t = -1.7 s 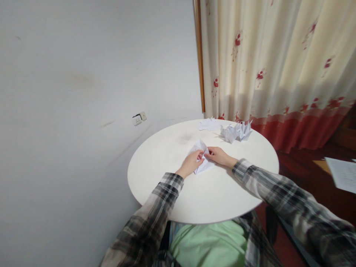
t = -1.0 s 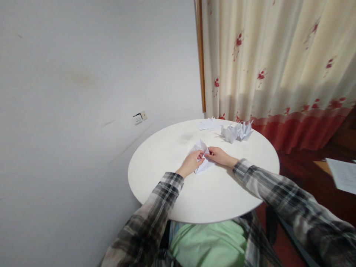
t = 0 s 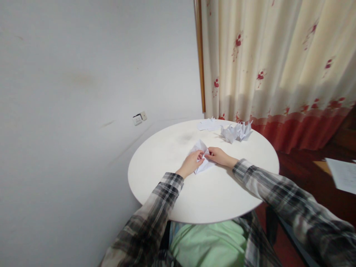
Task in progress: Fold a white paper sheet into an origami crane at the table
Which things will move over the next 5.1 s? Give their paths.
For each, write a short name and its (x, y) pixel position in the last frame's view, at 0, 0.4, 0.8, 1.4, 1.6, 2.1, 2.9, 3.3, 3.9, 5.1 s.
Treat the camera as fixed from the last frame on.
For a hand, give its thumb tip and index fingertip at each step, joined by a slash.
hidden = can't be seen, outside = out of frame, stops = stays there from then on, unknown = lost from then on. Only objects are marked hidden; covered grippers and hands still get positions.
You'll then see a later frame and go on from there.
left hand: (204, 160)/(205, 154) (203, 160)/(204, 149) (203, 160)/(202, 145) (203, 160)/(203, 146) (204, 160)/(204, 146) (204, 159)/(204, 147) stops

